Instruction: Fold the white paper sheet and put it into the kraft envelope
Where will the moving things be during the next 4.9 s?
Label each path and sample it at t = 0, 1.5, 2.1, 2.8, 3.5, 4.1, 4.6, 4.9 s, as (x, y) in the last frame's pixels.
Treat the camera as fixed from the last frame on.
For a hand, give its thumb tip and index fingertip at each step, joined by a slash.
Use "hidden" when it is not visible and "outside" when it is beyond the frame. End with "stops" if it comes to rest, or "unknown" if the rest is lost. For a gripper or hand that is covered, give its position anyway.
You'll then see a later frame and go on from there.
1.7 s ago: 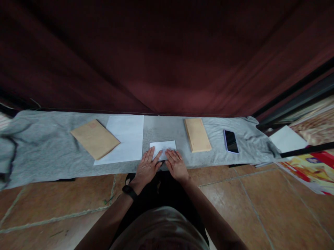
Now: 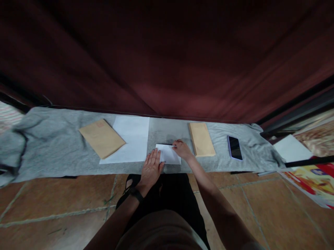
left hand: (163, 163)/(161, 151) (165, 152)/(163, 151) (160, 151)/(160, 145) (170, 153)/(166, 145) (170, 157)/(164, 146) (163, 159)/(160, 149) stops
right hand: (174, 147)/(171, 148) (178, 154)/(180, 154) (177, 159)/(173, 162) (171, 156)/(167, 147) (175, 153)/(175, 144) (179, 153)/(181, 144) (169, 163)/(170, 153) (176, 163)/(178, 152)

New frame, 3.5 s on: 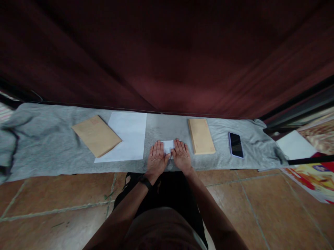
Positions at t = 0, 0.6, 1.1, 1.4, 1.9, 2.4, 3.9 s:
left hand: (168, 155)/(162, 144) (161, 158)/(158, 146) (160, 158)/(160, 146) (159, 158)/(159, 147) (172, 166)/(171, 154) (168, 168)/(163, 154) (161, 148)/(162, 140)
right hand: (173, 151)/(174, 141) (178, 151)/(180, 141) (167, 161)/(168, 151) (175, 161)/(177, 150) (176, 161)/(177, 150) (176, 161)/(177, 150) (175, 151)/(176, 142)

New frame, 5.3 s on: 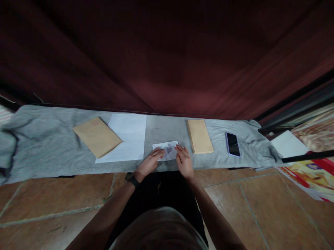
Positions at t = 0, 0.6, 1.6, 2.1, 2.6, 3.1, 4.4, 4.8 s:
left hand: (155, 160)/(166, 159) (159, 164)/(165, 156) (173, 161)/(170, 148) (170, 163)/(163, 150) (163, 160)/(161, 148) (166, 156)/(165, 145) (161, 160)/(161, 149) (170, 171)/(170, 158)
right hand: (178, 155)/(173, 148) (166, 156)/(166, 147) (167, 160)/(165, 149) (176, 156)/(176, 146) (173, 155)/(173, 145) (170, 154)/(171, 145) (175, 165)/(175, 154) (175, 166)/(176, 154)

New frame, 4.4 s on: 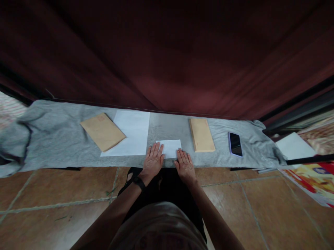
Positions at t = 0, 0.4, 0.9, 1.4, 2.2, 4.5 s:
left hand: (163, 156)/(163, 146) (171, 167)/(172, 154) (167, 169)/(168, 155) (166, 169)/(167, 156) (167, 153)/(165, 143) unknown
right hand: (176, 162)/(177, 151) (176, 162)/(177, 152) (173, 160)/(174, 150) (165, 154)/(165, 145) (172, 152)/(174, 143) (176, 153)/(178, 144)

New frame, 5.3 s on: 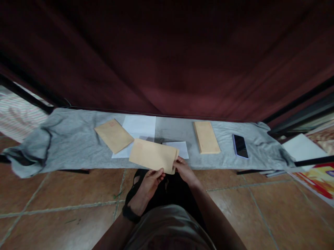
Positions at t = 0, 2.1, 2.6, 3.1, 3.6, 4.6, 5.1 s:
folded white paper sheet: (176, 149) (176, 149) (176, 149) (176, 149) (175, 150) (182, 148) (183, 151)
kraft envelope: (153, 156) (173, 190) (168, 189) (158, 174) (144, 157) stops
left hand: (164, 171)/(162, 171) (172, 201)/(183, 183) (170, 199)/(182, 182) (159, 183)/(172, 165) (148, 164)/(155, 146) (149, 168)/(151, 146) (149, 167)/(151, 146)

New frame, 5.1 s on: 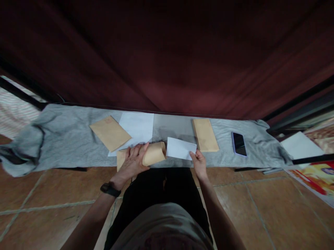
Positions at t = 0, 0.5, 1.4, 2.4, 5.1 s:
kraft envelope: (141, 156) (143, 154) (143, 153) (152, 153) (167, 143)
left hand: (147, 165)/(148, 144) (147, 162)/(153, 143) (148, 163)/(153, 142) (156, 164)/(162, 143) (171, 158)/(168, 156)
right hand: (191, 153)/(189, 151) (188, 156)/(186, 154) (185, 156)/(183, 155) (180, 154)/(178, 158) (180, 154)/(181, 155)

